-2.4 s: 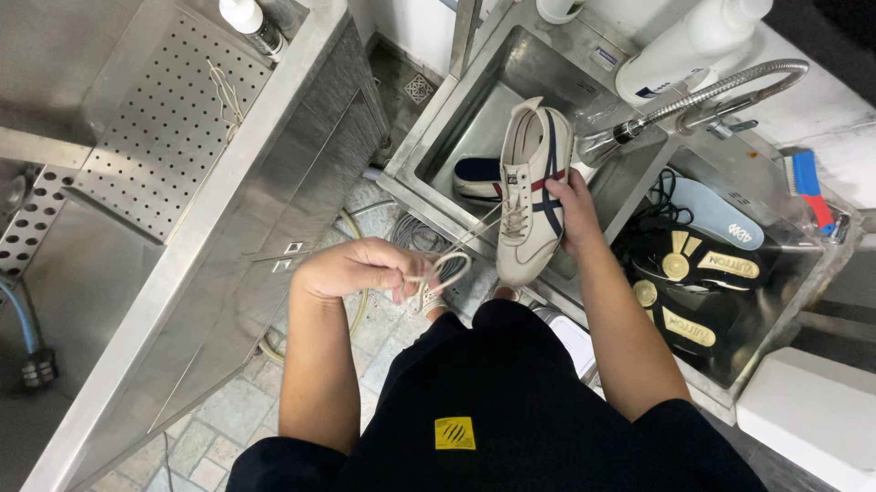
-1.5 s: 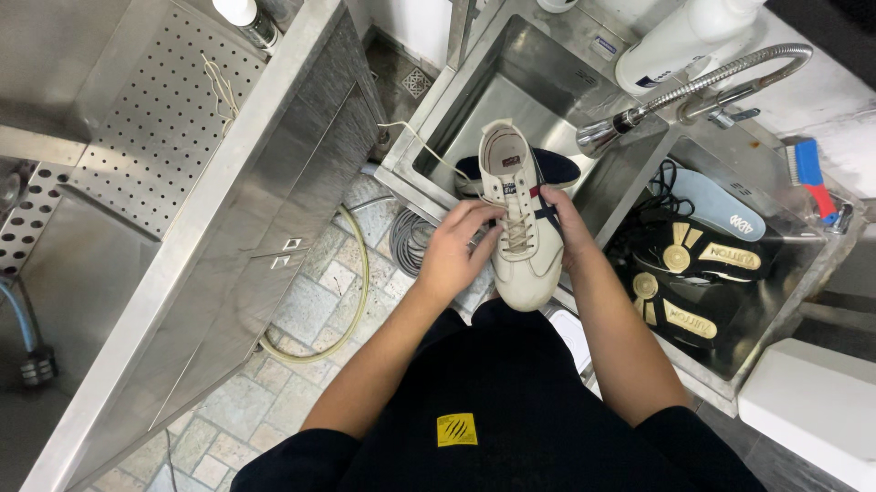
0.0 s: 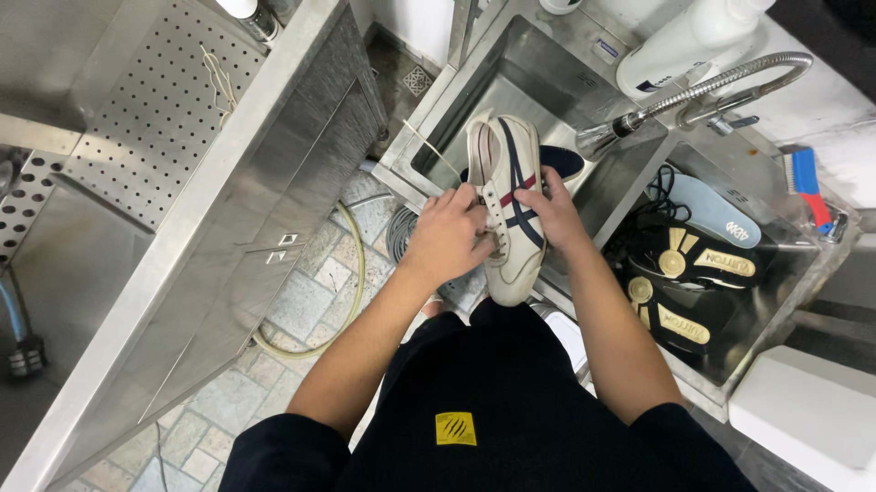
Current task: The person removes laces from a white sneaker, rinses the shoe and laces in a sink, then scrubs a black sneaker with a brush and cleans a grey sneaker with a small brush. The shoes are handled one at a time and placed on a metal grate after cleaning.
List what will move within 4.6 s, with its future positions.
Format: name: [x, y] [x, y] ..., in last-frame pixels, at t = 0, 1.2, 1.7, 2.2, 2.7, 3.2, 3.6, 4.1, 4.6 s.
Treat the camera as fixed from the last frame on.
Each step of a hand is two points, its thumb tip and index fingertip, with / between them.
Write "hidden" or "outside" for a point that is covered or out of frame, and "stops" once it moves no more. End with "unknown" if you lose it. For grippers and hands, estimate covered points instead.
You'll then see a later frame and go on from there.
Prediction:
white sneaker with navy and red stripes: [509, 208] [525, 194] [539, 194] [557, 191] [552, 200] [545, 205] [548, 205] [551, 207] [543, 210]
off-white shoelace: [489, 219] [489, 212] [494, 204] [491, 208] [493, 204] [519, 222] [510, 231] [497, 183] [496, 185]
left hand: [484, 243]/[476, 232] [489, 243]/[480, 237] [469, 228]/[475, 232] [443, 223]/[460, 226] [467, 200]/[462, 180] [509, 231]/[505, 221] [499, 241]/[495, 251] [466, 189]/[463, 179] [529, 233]/[529, 220]
right hand: [519, 192]/[523, 170] [534, 180]/[544, 162] [558, 170]/[539, 173] [576, 173]/[572, 161] [578, 190]/[569, 164] [570, 192]/[560, 173] [574, 196]/[564, 171] [578, 192]/[568, 176] [566, 190]/[554, 180]

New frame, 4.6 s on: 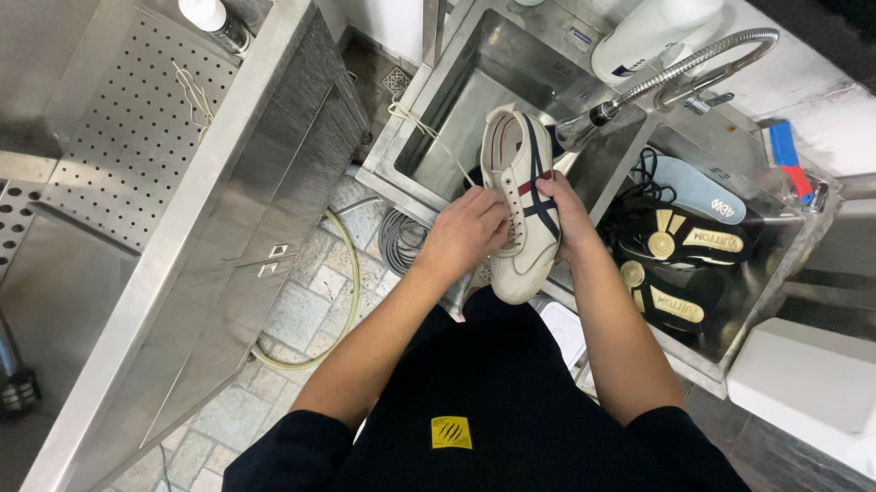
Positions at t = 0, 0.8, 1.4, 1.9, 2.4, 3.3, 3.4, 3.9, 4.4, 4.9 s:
white sneaker with navy and red stripes: [521, 202] [517, 188] [541, 197] [552, 197] [568, 195] [571, 187] [575, 185] [577, 206] [559, 206] [545, 198]
off-white shoelace: [469, 182] [464, 158] [493, 190] [527, 229] [559, 272] [541, 224] [548, 235] [510, 174] [524, 182] [509, 184]
left hand: [506, 228]/[505, 215] [511, 232]/[507, 224] [537, 256]/[535, 247] [541, 265]/[551, 268] [551, 314]/[550, 325] [548, 252]/[539, 251] [544, 286]/[537, 290] [450, 135]/[435, 95] [553, 252]/[559, 240] [533, 260]/[531, 244]
right hand: [543, 181]/[531, 172] [533, 172]/[527, 160] [559, 183]/[553, 168] [563, 194]/[572, 173] [573, 193]/[589, 175] [569, 190]/[597, 165] [570, 191]/[603, 166] [608, 188]/[585, 168] [582, 194]/[573, 173] [552, 196]/[568, 168]

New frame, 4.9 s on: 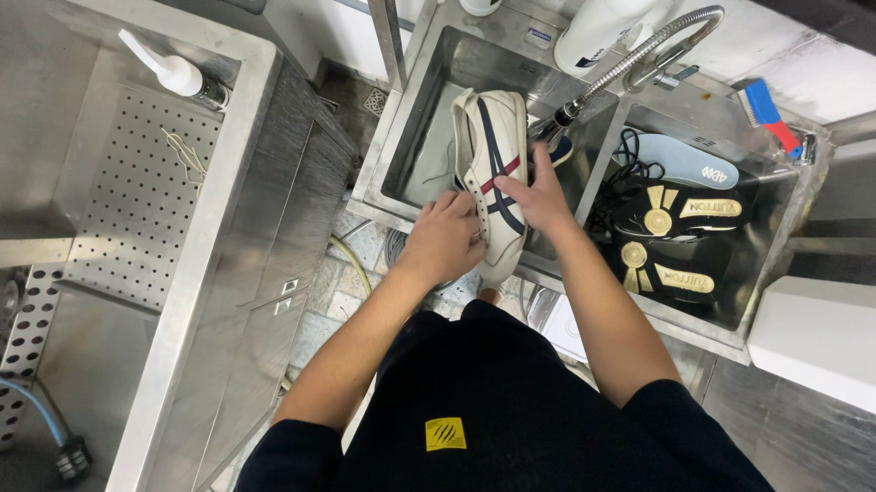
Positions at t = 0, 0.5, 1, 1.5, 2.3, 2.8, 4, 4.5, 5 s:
white sneaker with navy and red stripes: [493, 183] [506, 158] [529, 140] [539, 133] [547, 138] [544, 144] [514, 151] [506, 157] [512, 152]
off-white shoelace: [446, 175] [460, 176] [477, 199] [470, 216] [426, 212] [462, 156] [430, 157] [466, 171] [473, 219]
left hand: [481, 249]/[477, 233] [475, 237]/[461, 236] [485, 242]/[468, 235] [465, 262]/[450, 270] [367, 234]/[385, 229] [384, 135]/[366, 91] [516, 257]/[488, 242] [516, 249]/[519, 235] [528, 326]/[518, 315]
right hand: [499, 180]/[513, 148] [505, 161]/[535, 125] [531, 140]/[551, 115] [540, 136]/[564, 109] [544, 143]/[573, 105] [568, 132]/[560, 107] [531, 140]/[524, 119] [522, 148]/[516, 129] [528, 138]/[527, 125]

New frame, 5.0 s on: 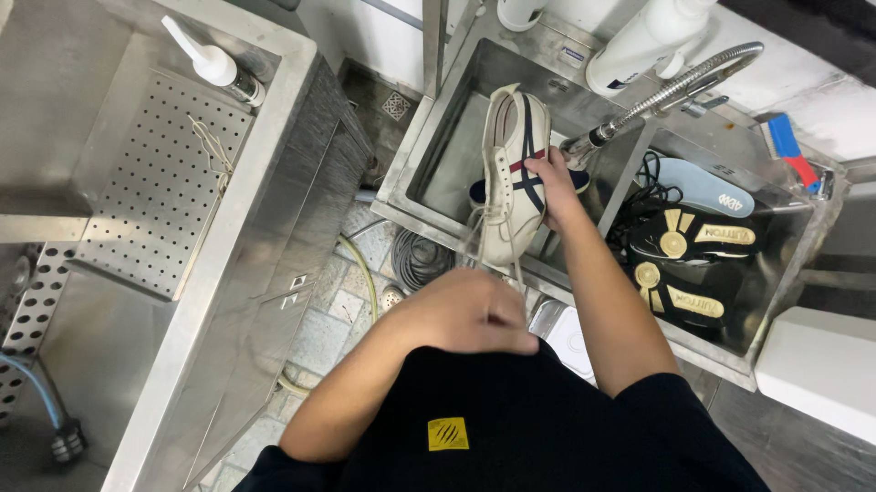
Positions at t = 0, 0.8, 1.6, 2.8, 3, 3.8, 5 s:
white sneaker with navy and red stripes: [515, 175] [518, 177] [525, 169] [567, 158] [568, 162] [611, 212] [596, 202]
white striped sneaker with navy sole: [569, 180] [569, 180] [569, 180] [569, 180] [569, 180] [569, 180] [493, 189]
off-white shoelace: [479, 243] [459, 235] [479, 220] [473, 203] [493, 198] [434, 195] [377, 193]
left hand: [532, 348]/[523, 337] [446, 244]/[430, 224] [478, 235]/[482, 231] [494, 196]/[492, 179] [491, 205]/[489, 199] [459, 192]/[458, 185] [437, 215]/[426, 201]
right hand: [530, 163]/[529, 150] [531, 174]/[540, 145] [534, 174]/[547, 143] [571, 186]/[607, 142] [572, 193]/[607, 150] [634, 231]/[647, 193] [597, 215]/[619, 204]

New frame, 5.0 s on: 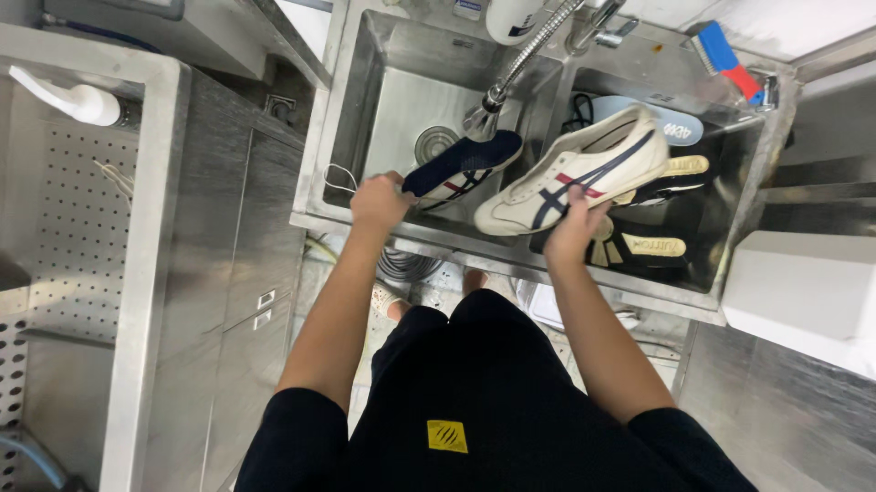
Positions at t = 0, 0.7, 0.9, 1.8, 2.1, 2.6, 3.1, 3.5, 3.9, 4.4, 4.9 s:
white sneaker with navy and red stripes: [575, 175] [491, 177] [485, 168] [484, 165] [494, 153] [480, 163] [473, 165] [455, 174] [459, 175] [460, 168] [446, 166]
white striped sneaker with navy sole: [460, 169] [430, 133] [403, 113] [350, 160] stops
off-white shoelace: [342, 179] [359, 164] [354, 161] [412, 170] [372, 187] [328, 222] [311, 227] [311, 230] [309, 234] [263, 284] [20, 232]
left hand: [408, 198]/[396, 183] [413, 173]/[392, 157] [399, 156]/[375, 140] [439, 161]/[437, 172] [348, 197]/[358, 201] [348, 232]/[313, 234] [313, 247]/[309, 252] [307, 256]/[305, 259] [304, 260]/[300, 258] [236, 321]/[229, 307] outside
right hand: [576, 190]/[601, 174] [498, 158]/[536, 137] [488, 139]/[513, 127] [485, 149]/[488, 152] [500, 129]/[505, 129] [476, 130]/[492, 120] [480, 130]/[484, 135] [447, 160]/[463, 129] [444, 201]/[482, 153] [448, 195]/[487, 140] [442, 202]/[443, 156]

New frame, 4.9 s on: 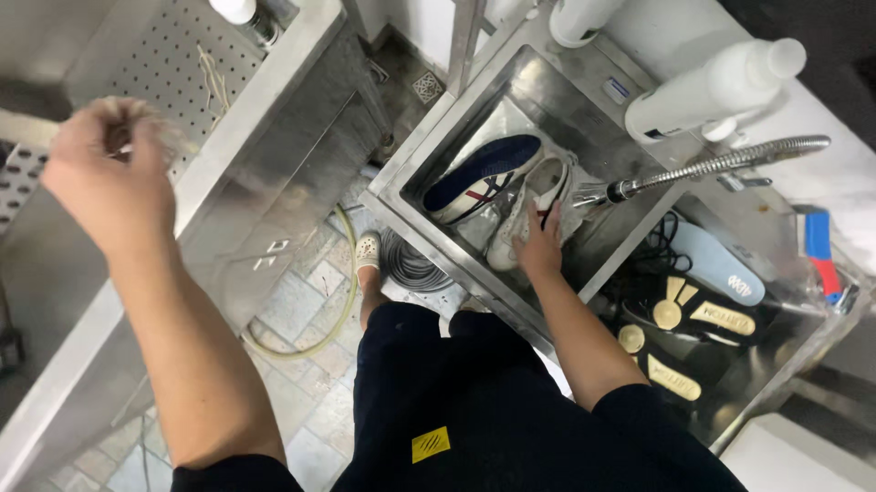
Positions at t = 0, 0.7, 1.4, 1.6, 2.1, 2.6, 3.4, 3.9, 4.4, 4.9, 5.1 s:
white sneaker with navy and red stripes: [531, 208] [541, 231] [544, 212] [539, 211] [531, 212] [528, 198] [520, 217] [526, 227] [540, 236] stops
white striped sneaker with navy sole: [482, 178] [482, 178] [486, 171] [486, 166] [496, 182] [497, 180] [498, 191] [477, 189] stops
off-white shoelace: [162, 134] [229, 114] stops
left hand: [144, 136]/[138, 120] [360, 197]/[348, 191] [462, 215]/[474, 168] [465, 217]/[475, 170] [470, 228]/[486, 184] [470, 238]/[484, 183] [470, 234]/[483, 205] [451, 226]/[470, 209] [441, 226]/[464, 200] stops
right hand: [514, 239]/[532, 197] [520, 269]/[538, 249] [514, 274]/[538, 228] [511, 267]/[527, 227] [503, 262]/[522, 217] [482, 244]/[522, 197] [490, 265]/[511, 226] [498, 266]/[526, 231] [503, 258]/[545, 227] [497, 263]/[539, 226] [496, 262]/[541, 225]

